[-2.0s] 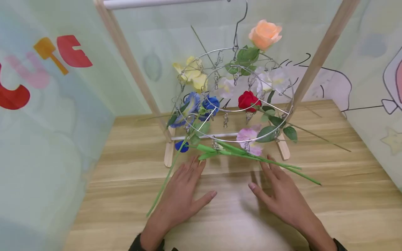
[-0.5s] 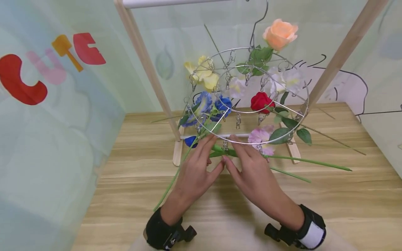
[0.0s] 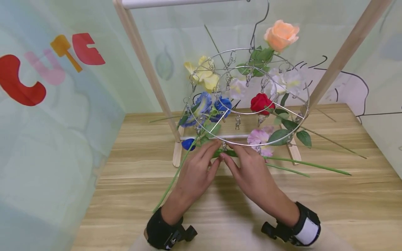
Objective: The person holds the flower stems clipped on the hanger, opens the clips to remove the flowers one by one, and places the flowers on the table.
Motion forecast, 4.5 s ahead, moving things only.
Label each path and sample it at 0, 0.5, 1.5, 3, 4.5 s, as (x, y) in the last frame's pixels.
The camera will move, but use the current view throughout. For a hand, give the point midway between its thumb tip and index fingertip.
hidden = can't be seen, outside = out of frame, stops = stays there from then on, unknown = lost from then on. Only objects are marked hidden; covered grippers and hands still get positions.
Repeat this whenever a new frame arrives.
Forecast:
blue tulip: (217, 152) (213, 151) (210, 151) (208, 162) (158, 155)
left hand: (214, 150) (212, 151) (209, 150) (203, 162) (150, 153)

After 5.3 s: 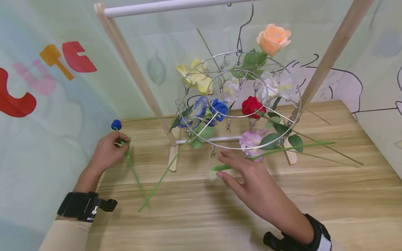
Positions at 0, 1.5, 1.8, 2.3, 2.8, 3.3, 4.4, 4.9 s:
blue tulip: (126, 151) (120, 139) (121, 139) (120, 140) (119, 140) (118, 147) stops
left hand: (123, 142) (113, 139) (111, 140) (111, 141) (110, 140) (130, 144) (178, 155) (186, 156)
right hand: (209, 164) (243, 162) (248, 159) (243, 158) (238, 163) stops

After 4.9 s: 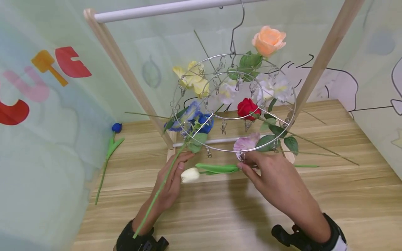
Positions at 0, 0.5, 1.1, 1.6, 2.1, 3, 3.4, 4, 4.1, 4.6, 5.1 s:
white tulip: (228, 169) (228, 169) (226, 170) (228, 169) (227, 169) (222, 173) (214, 174) (199, 175) (196, 175) (178, 171) (162, 165)
left hand: (181, 158) (190, 161) (211, 168) (219, 169) (216, 167) (211, 171) (202, 172) (187, 170) (185, 170) (169, 166) (154, 162)
right hand: (232, 167) (232, 166) (225, 164) (223, 164) (221, 165) (222, 164) (221, 162) (222, 161) (223, 162) (224, 161) (234, 158)

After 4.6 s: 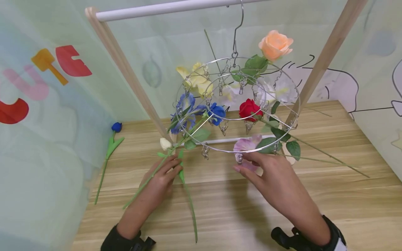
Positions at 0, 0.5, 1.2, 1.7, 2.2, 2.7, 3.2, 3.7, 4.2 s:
white tulip: (182, 174) (165, 166) (148, 157) (137, 148) (131, 143) (130, 143) (134, 141) (136, 141) (145, 152)
left hand: (172, 168) (156, 164) (139, 156) (130, 149) (126, 144) stops
right hand: (228, 163) (239, 160) (251, 154) (257, 150) (259, 149) (259, 149) (265, 151) (277, 149) (267, 148)

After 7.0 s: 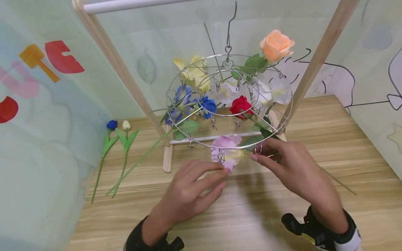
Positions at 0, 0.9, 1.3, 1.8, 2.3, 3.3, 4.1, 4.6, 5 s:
pink flower with thin stem: (227, 153) (225, 146) (225, 146) (224, 146) (213, 153) (188, 157) (163, 154) (150, 152) (143, 143)
left hand: (220, 177) (233, 160) (235, 157) (235, 159) (223, 163) (197, 168) (169, 168) (155, 165) (147, 159)
right hand: (244, 155) (241, 158) (242, 158) (242, 158) (243, 156) (246, 153) (255, 147) (263, 145) (272, 142)

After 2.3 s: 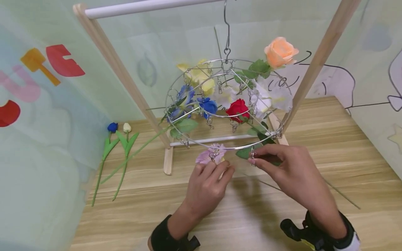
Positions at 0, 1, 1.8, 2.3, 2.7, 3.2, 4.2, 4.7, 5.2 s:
pink flower with thin stem: (212, 155) (187, 159) (162, 156) (150, 154) (143, 145) (140, 133) (141, 122) (143, 122) (144, 124)
left hand: (223, 166) (196, 171) (169, 170) (155, 167) (147, 160) (141, 149) (141, 132) (141, 134) (142, 137)
right hand: (242, 159) (245, 156) (254, 150) (262, 147) (271, 145) (284, 135) (290, 131) (286, 133) (284, 131)

